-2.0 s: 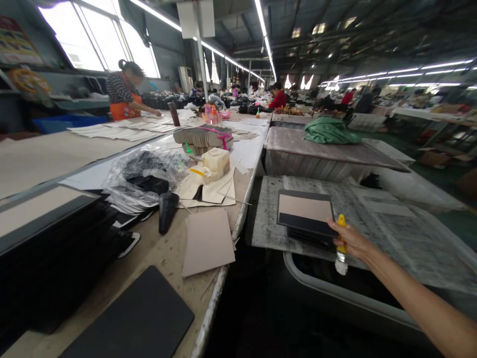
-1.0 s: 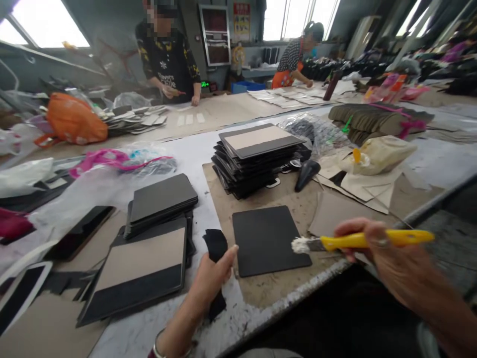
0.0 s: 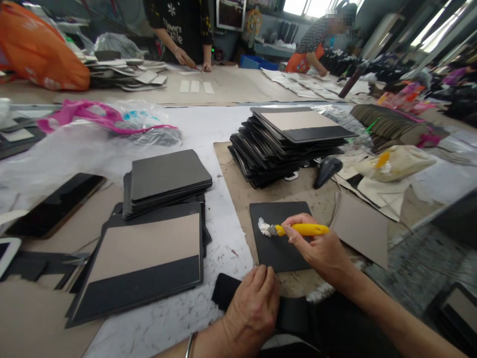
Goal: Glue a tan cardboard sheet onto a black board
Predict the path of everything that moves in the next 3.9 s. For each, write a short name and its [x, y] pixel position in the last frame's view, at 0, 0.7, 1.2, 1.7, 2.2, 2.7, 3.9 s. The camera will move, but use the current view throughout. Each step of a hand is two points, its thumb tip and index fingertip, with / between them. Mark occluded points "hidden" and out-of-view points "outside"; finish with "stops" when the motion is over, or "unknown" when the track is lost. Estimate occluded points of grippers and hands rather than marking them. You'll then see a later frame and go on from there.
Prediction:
yellow-handled glue brush: [294, 230] [318, 265] [372, 263] [348, 222] [353, 225] [368, 250] [317, 260]
right hand: [286, 227]/[285, 229] [313, 256]/[312, 260] [367, 255]/[364, 257] [346, 223]/[340, 222] [348, 223]/[341, 225] [356, 246]/[347, 246] [319, 254]/[314, 257]

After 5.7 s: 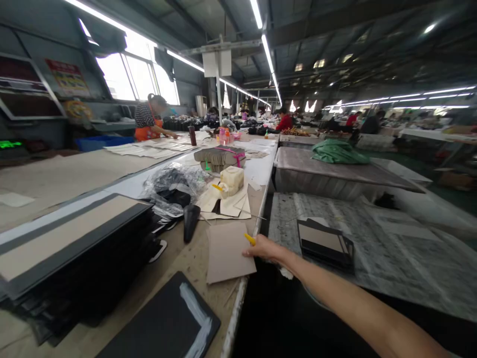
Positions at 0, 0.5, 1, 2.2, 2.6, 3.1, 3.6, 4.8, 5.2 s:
yellow-handled glue brush: [268, 257] [274, 261] outside [214, 306] [216, 303] [216, 299] [217, 299] [214, 302] [215, 305]
tan cardboard sheet: [230, 251] [240, 243] outside [161, 357] [166, 352] [168, 349] [168, 350] [167, 354] outside
right hand: [244, 255]/[251, 256] [250, 242]/[262, 245] outside [197, 318]/[209, 317] [200, 316]/[210, 311] [201, 313]/[212, 312] [203, 310]/[211, 309] stops

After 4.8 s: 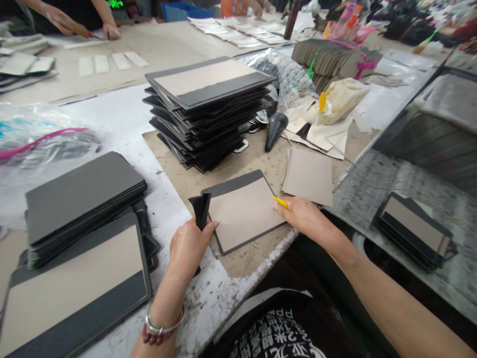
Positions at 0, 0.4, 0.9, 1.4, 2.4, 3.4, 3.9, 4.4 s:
yellow-handled glue brush: [288, 207] [286, 209] [286, 206] [287, 205] [288, 206] [307, 219] [293, 217] [306, 223]
bundle of black fabric strips: [200, 216] [201, 218] [201, 219] [213, 229] [206, 229] [211, 228] hidden hidden
left hand: [214, 222]/[209, 228] [212, 222]/[209, 229] [209, 224]/[209, 222] [218, 236]/[214, 220] [216, 236]/[208, 224] [214, 236]/[211, 225] unknown
right hand: [276, 206]/[279, 210] [277, 207]/[279, 210] [277, 206]/[278, 208] [276, 205]/[278, 208] [277, 205]/[278, 207] [279, 207]/[280, 210] [273, 216]/[278, 215] [277, 211]/[283, 212]

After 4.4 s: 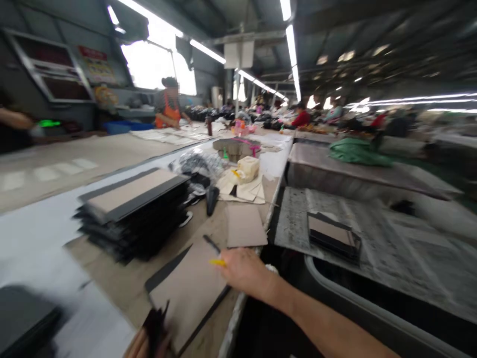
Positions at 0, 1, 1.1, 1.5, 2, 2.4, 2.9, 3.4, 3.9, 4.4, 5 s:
yellow-handled glue brush: [243, 266] [235, 258] [235, 258] [236, 259] [234, 261] [234, 262] [238, 261] [235, 262] [250, 259] [237, 260] [238, 260]
bundle of black fabric strips: hidden [157, 329] [159, 330] [161, 335] [161, 340] [162, 340] [167, 338] [164, 340] [164, 333] [160, 329] [162, 337]
right hand: [217, 267]/[224, 266] [225, 262]/[229, 264] [225, 262]/[230, 264] [226, 262]/[229, 264] stops

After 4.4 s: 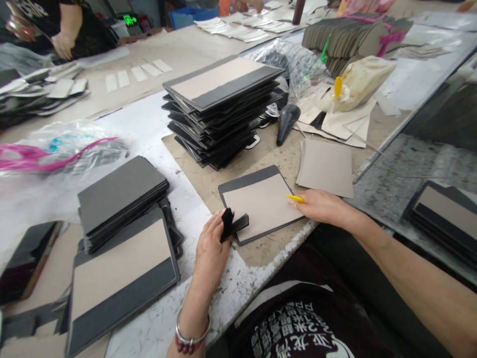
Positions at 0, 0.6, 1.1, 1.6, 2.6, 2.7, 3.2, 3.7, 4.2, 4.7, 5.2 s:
yellow-handled glue brush: [306, 202] [306, 202] [307, 201] [324, 208] stops
right hand: [290, 201]/[296, 206] [291, 202]/[294, 205] [292, 200]/[297, 204] [292, 201]/[297, 204] [294, 201]/[296, 205] [295, 202]/[296, 205] stops

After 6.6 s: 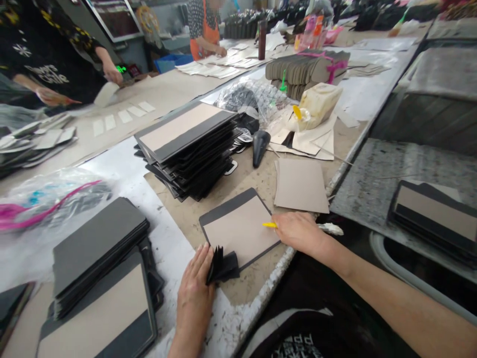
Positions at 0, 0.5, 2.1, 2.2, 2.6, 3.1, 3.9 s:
yellow-handled glue brush: [303, 228] [304, 224] [309, 246] [308, 244] [306, 246] [304, 256] [305, 271]
black board: [241, 228] [241, 228] [241, 228] [241, 228] [241, 228] [239, 231] [233, 236]
tan cardboard sheet: [242, 232] [242, 232] [242, 232] [242, 232] [242, 232] [241, 236] [236, 240]
bundle of black fabric strips: [221, 266] [217, 264] [210, 289] [210, 289] [210, 289] [210, 289] [196, 306]
left hand: [205, 278]/[212, 249] [205, 273]/[210, 247] [214, 277]/[235, 250] [214, 277]/[235, 249] [215, 275]/[235, 250] [214, 276]/[235, 251] [215, 269]/[214, 254]
right hand: [278, 224]/[277, 228] [281, 225]/[279, 230] [281, 227]/[278, 228] [280, 225]/[280, 229] [278, 234]/[280, 228] [268, 240]/[283, 234] [267, 249]/[286, 252]

